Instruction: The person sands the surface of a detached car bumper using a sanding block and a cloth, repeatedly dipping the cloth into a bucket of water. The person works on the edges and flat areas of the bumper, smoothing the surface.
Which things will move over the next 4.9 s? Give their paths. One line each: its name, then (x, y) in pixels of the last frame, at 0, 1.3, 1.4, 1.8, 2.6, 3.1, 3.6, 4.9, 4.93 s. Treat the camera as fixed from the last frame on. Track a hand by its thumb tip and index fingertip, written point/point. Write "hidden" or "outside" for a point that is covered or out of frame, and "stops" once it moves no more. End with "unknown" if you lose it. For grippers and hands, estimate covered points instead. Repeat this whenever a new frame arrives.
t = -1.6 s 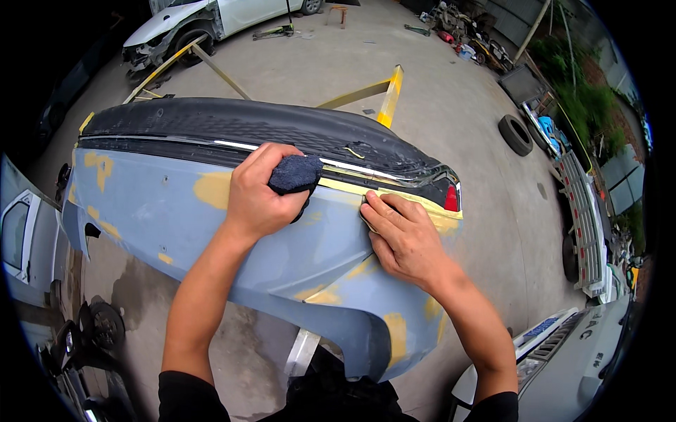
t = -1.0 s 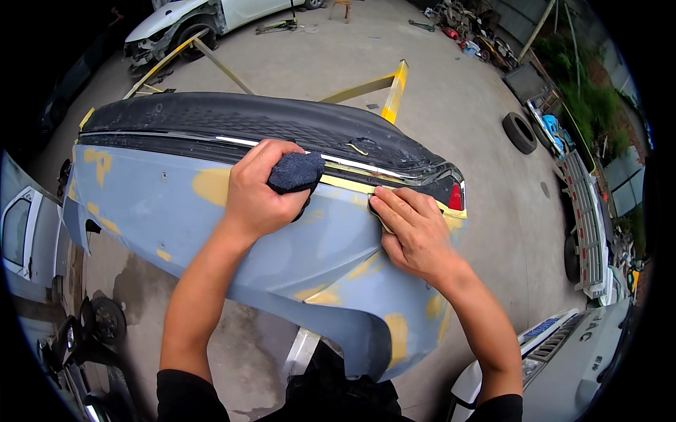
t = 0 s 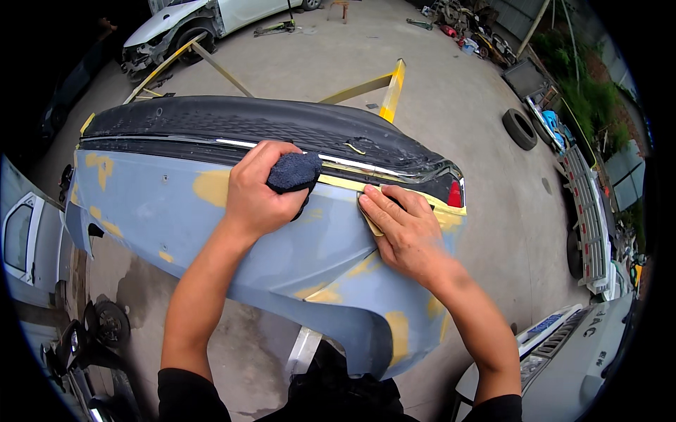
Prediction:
dark blue and yellow cloth: hidden (298, 173) (299, 172) (294, 172) (290, 173) (279, 172) (296, 181) (419, 198) (407, 209)
black sanding block with sandpaper: (380, 214) (407, 228) (384, 223) (380, 226) (412, 222) (428, 225) (443, 228) (449, 228) (453, 228)
right hand: (381, 232)/(367, 199) (396, 240)/(382, 210) (383, 238)/(368, 207) (377, 236)/(360, 210) (407, 237)/(397, 209) (424, 239)/(425, 211) (432, 243)/(437, 215) (445, 243)/(444, 223) (452, 243)/(451, 224)

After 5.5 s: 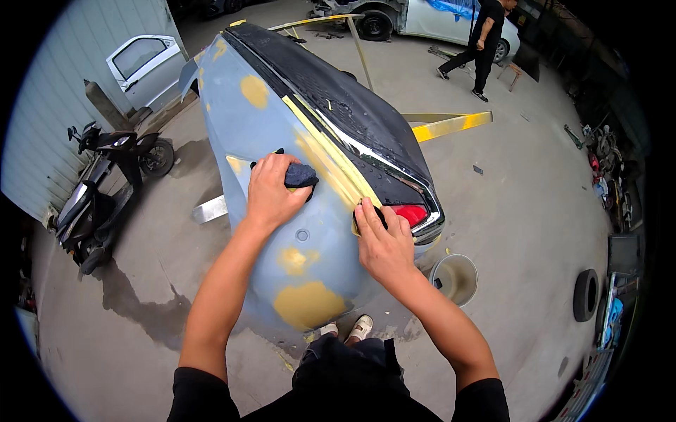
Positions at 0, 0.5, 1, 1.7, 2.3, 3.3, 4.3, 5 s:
dark blue and yellow cloth: (299, 175) (298, 174) (291, 174) (291, 174) (295, 175) (356, 180) (278, 145) (275, 156)
black sanding block with sandpaper: (369, 219) (355, 205) (395, 248) (376, 236) (374, 232) (387, 245) (331, 191) (397, 238)
left hand: (303, 184)/(296, 164) (303, 182)/(295, 162) (296, 179)/(287, 162) (294, 181)/(286, 162) (300, 180)/(291, 163) (355, 184)/(347, 176) (275, 142)/(247, 114) (375, 271)/(368, 230)
right hand: (365, 231)/(361, 206) (352, 221)/(347, 193) (394, 262)/(386, 239) (374, 248)/(370, 226) (368, 243)/(367, 220) (383, 257)/(380, 234) (337, 209)/(334, 180) (400, 226)/(386, 225)

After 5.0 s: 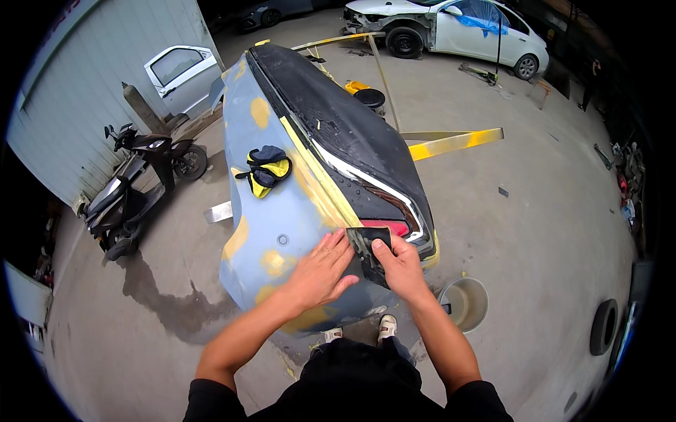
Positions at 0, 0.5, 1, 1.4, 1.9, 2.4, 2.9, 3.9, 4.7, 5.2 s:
black sanding block with sandpaper: (371, 251) (322, 274) (311, 205) (341, 258) (331, 236) (350, 262) (343, 248) (337, 249) (305, 174) (331, 227)
left hand: (355, 281)/(350, 242) (325, 267)/(329, 266) (303, 209)/(315, 181) (334, 263)/(352, 238) (335, 252)/(343, 223) (344, 268)/(357, 240) (341, 264)/(350, 231) (330, 262)/(350, 230) (310, 185)/(312, 161) (326, 247)/(341, 211)
right hand: (374, 240)/(362, 238) (352, 251)/(358, 237) (356, 252)/(373, 216) (352, 270)/(369, 225) (354, 270)/(370, 233) stops

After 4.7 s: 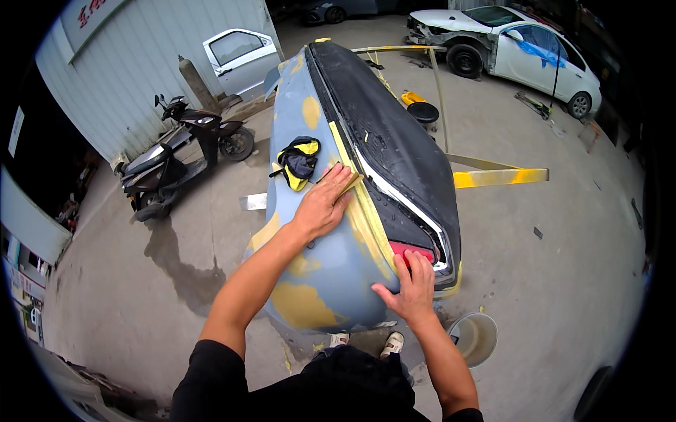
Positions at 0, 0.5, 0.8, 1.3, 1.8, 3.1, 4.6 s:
black sanding block with sandpaper: (343, 183) (359, 240) (347, 205) (360, 232) (369, 256) (427, 311) (383, 311)
left hand: (347, 194)/(353, 171) (350, 258)/(372, 227) (347, 220)/(355, 190) (361, 250)/(370, 218) (362, 270)/(376, 240) (385, 315)/(391, 264) (378, 316)/(383, 295)
right hand: (376, 286)/(399, 256) (374, 283)/(398, 256) (375, 283)/(399, 254) (373, 286)/(395, 256) (376, 285)/(396, 255) (439, 303)/(439, 304) (376, 309)/(404, 281)

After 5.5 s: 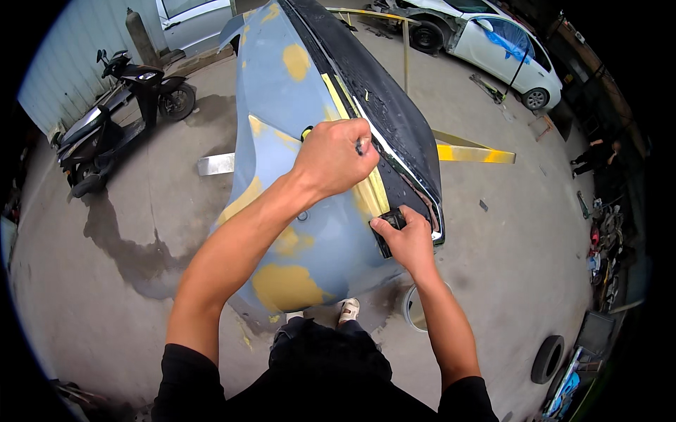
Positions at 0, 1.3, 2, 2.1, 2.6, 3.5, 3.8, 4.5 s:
dark blue and yellow cloth: (357, 147) (395, 157) (295, 158) (296, 157) (300, 158) (315, 159) stops
black sanding block with sandpaper: (389, 230) (384, 226) (367, 185) (383, 220) (385, 220) (338, 108) (341, 111) (347, 137)
left hand: (367, 147)/(358, 149) (394, 166)/(392, 153) (303, 164)/(288, 140) (303, 165)/(288, 140) (307, 167)/(291, 146) stops
right hand: (373, 216)/(390, 220) (371, 216)/(384, 216) (356, 173)/(373, 167) (369, 211)/(383, 207) (370, 212)/(387, 214) (325, 105)/(346, 100) (326, 108)/(348, 103) (332, 132)/(357, 124)

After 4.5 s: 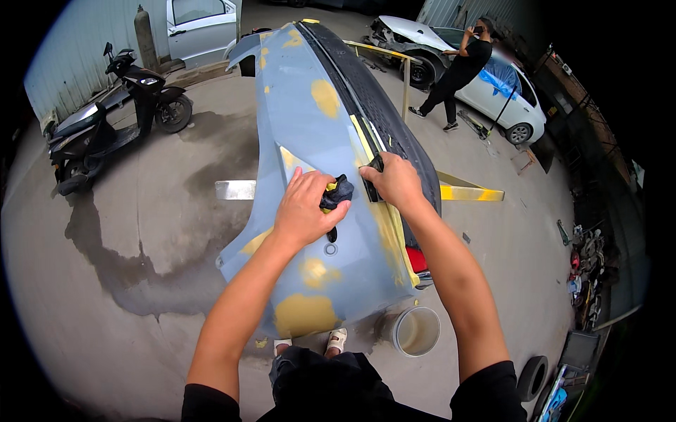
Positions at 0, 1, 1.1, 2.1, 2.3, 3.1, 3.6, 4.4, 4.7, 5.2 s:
dark blue and yellow cloth: (337, 194) (349, 254) (351, 261) (405, 337) (403, 334) (405, 332) (405, 332) (399, 326) (384, 332) (385, 340)
black sanding block with sandpaper: (373, 178) (394, 365) (395, 367) (415, 401) (421, 403) (448, 366) (456, 364) (456, 355) (456, 355) hidden
left hand: (344, 204)/(331, 182) (397, 276)/(406, 275) (399, 284)/(407, 282) (421, 348)/(415, 343) (418, 351)/(415, 344) (397, 358)/(388, 360) (391, 364)/(384, 366) (399, 332)/(394, 329) (387, 321)/(381, 312) (390, 336)/(382, 331)
right hand: (362, 173)/(382, 167) (412, 362)/(412, 364) (414, 364)/(413, 366) (446, 396)/(445, 395) (452, 394)/(451, 393) (467, 363)/(467, 363) (461, 366)/(460, 367) (424, 325)/(429, 318) stops

